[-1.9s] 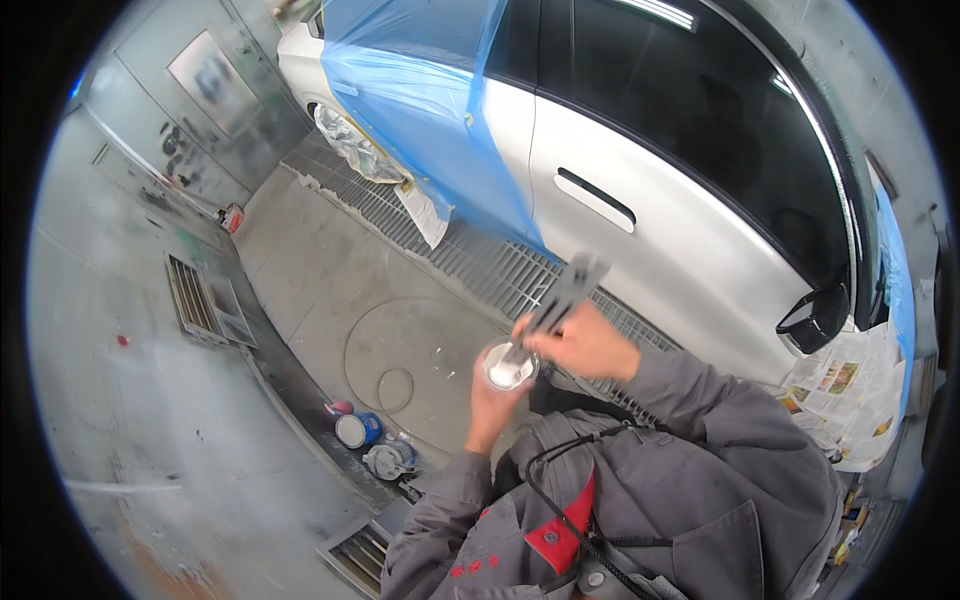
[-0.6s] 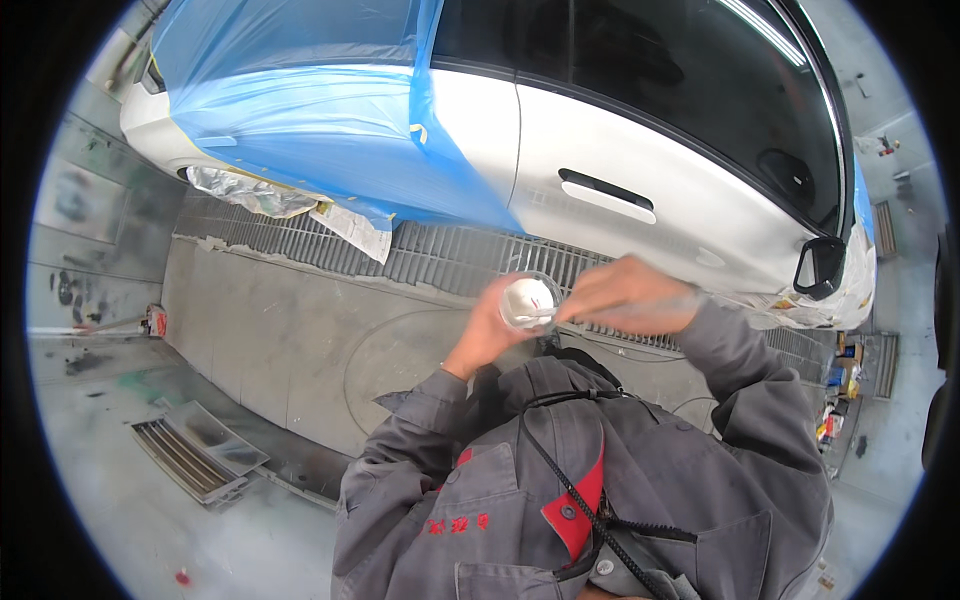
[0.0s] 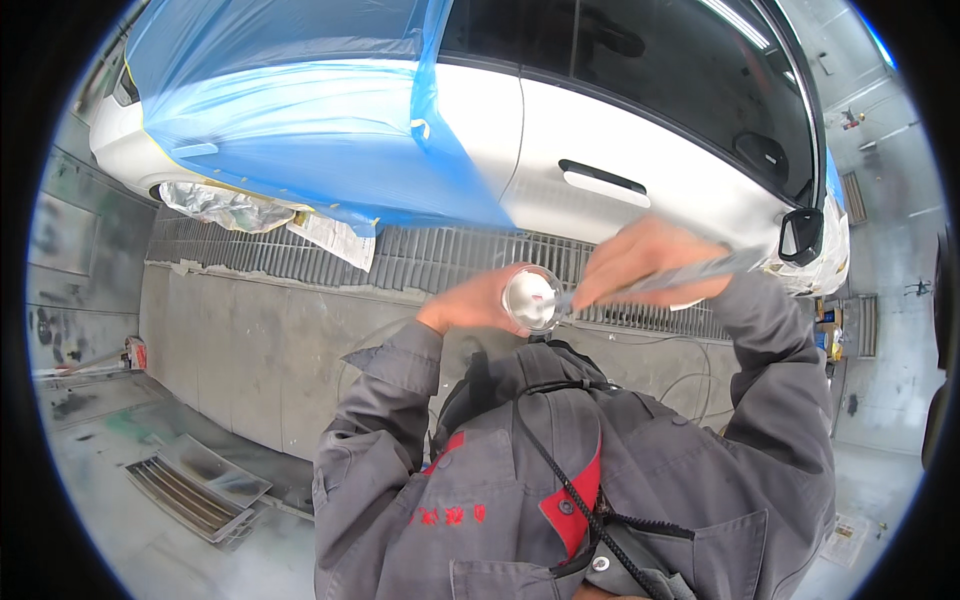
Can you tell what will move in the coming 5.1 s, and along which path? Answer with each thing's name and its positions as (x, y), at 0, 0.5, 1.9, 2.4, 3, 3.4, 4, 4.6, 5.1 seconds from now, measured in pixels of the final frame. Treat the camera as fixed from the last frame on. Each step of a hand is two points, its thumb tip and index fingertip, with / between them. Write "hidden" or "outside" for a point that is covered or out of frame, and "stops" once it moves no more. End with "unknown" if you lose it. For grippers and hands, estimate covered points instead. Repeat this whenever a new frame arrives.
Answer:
clear cup of white paint: (531, 298) (515, 307) (519, 284) (519, 277) (531, 291) (550, 301) (535, 314) (531, 324) (527, 323)
slotted metal stirring stick: (657, 280) (609, 249) (594, 280) (608, 290) (630, 282) (630, 264) (630, 275) (642, 315) (609, 258)
left hand: (527, 336)/(545, 275) (498, 345)/(535, 294) (540, 310)/(518, 259) (538, 302)/(516, 252) (547, 312)/(524, 263) (554, 326)/(543, 273) (520, 350)/(550, 294) (502, 354)/(553, 315) (501, 357)/(554, 319)
right hand: (599, 313)/(569, 312) (574, 276)/(555, 270) (574, 283)/(562, 271) (577, 280)/(568, 265) (591, 288)/(582, 273) (588, 294)/(575, 283) (577, 311)/(554, 305) (585, 339)/(554, 338) (571, 295)/(551, 286)

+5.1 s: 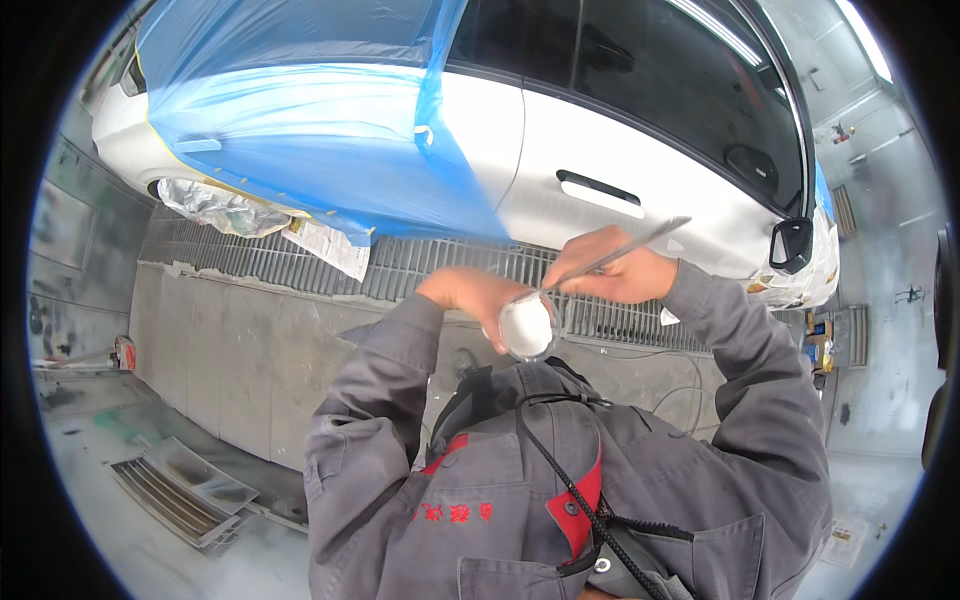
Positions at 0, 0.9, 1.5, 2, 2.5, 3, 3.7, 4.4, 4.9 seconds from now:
clear cup of white paint: (526, 324) (517, 280) (504, 275) (511, 278) (518, 283) (526, 278) (532, 283) (546, 286) (530, 298)
slotted metal stirring stick: (609, 256) (609, 247) (613, 245) (621, 252) (642, 264) (648, 267) (655, 286) (634, 265) (633, 288)
left hand: (501, 357)/(552, 321) (531, 303)/(520, 253) (524, 300)/(504, 251) (528, 296)/(508, 252) (533, 308)/(521, 261) (539, 300)/(527, 252) (545, 309)/(535, 262) (551, 302)/(542, 258) (535, 331)/(542, 275)
right hand: (572, 292)/(552, 283) (568, 269)/(557, 258) (573, 258)/(564, 247) (573, 269)/(564, 260) (604, 281)/(591, 269) (622, 278)/(612, 267) (625, 288)/(619, 277) (601, 278)/(596, 266) (589, 308)/(575, 302)

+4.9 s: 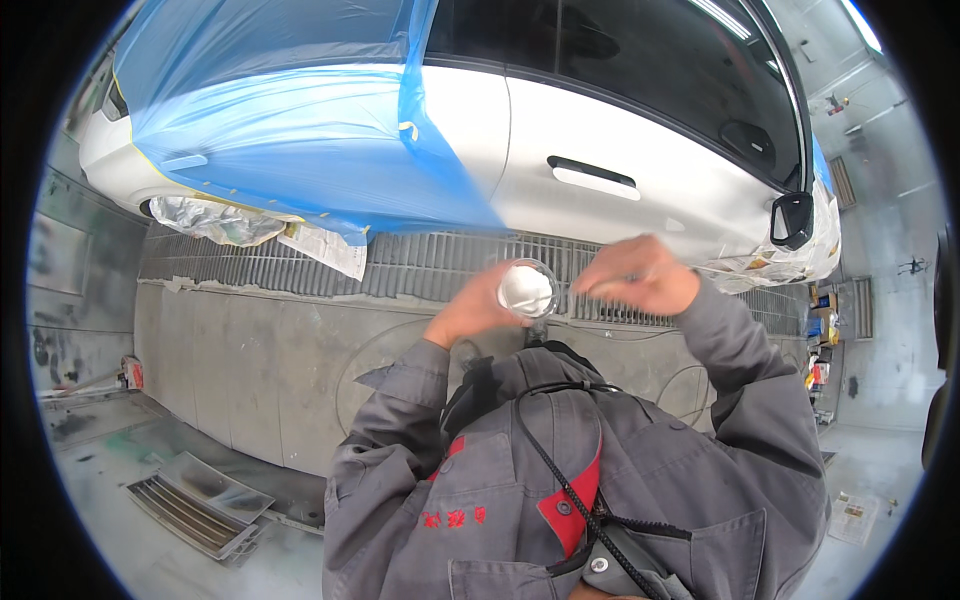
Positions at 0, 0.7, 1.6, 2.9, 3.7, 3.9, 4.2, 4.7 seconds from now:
clear cup of white paint: (526, 291) (522, 303) (539, 289) (521, 214) (544, 187) (538, 184) (530, 174) (541, 198)
slotted metal stirring stick: (630, 277) (639, 267) (683, 279) (642, 156) (638, 156) (638, 169) (618, 147) (631, 144)
left hand: (534, 324)/(537, 266) (518, 343)/(542, 288) (521, 331)/(560, 280) (534, 238)/(518, 181) (548, 221)/(548, 165) (546, 222)/(543, 167) (548, 204)/(532, 157) (544, 226)/(543, 175)
right hand: (586, 300)/(571, 294) (580, 300)/(563, 295) (613, 294)/(591, 290) (595, 176)/(577, 168) (613, 160)/(600, 151) (607, 158)/(595, 149) (593, 152)/(581, 145) (591, 169)/(579, 159)

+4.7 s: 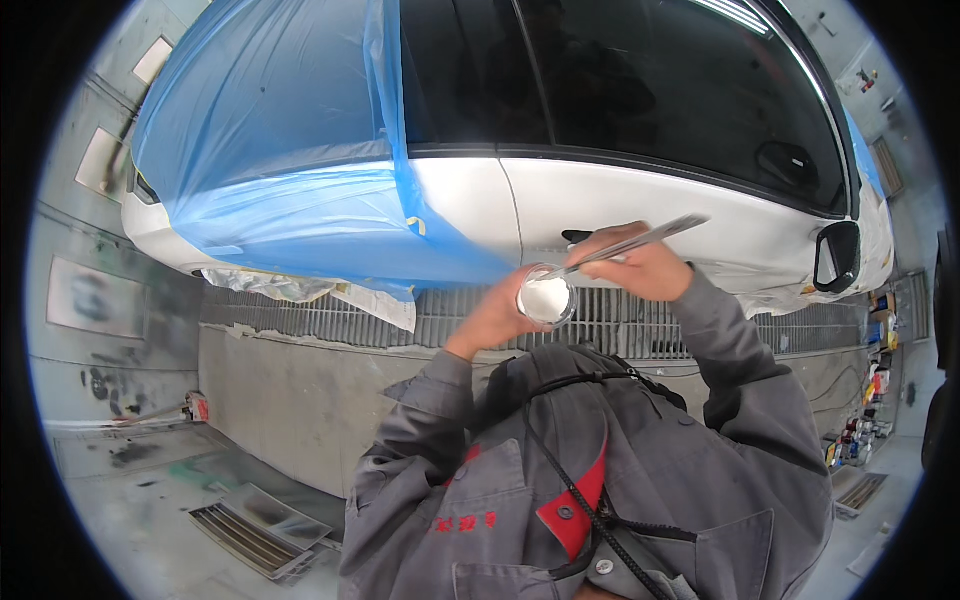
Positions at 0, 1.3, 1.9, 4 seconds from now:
clear cup of white paint: (545, 297) (524, 296) (527, 267) (533, 232)
slotted metal stirring stick: (627, 244) (644, 272) (566, 201) (510, 134)
left hand: (548, 328)/(546, 269) (531, 319)/(526, 264) (555, 284)/(526, 255) (557, 244)/(528, 214)
right hand: (581, 283)/(567, 272) (598, 284)/(588, 274) (555, 213)/(554, 222) (496, 116)/(504, 118)

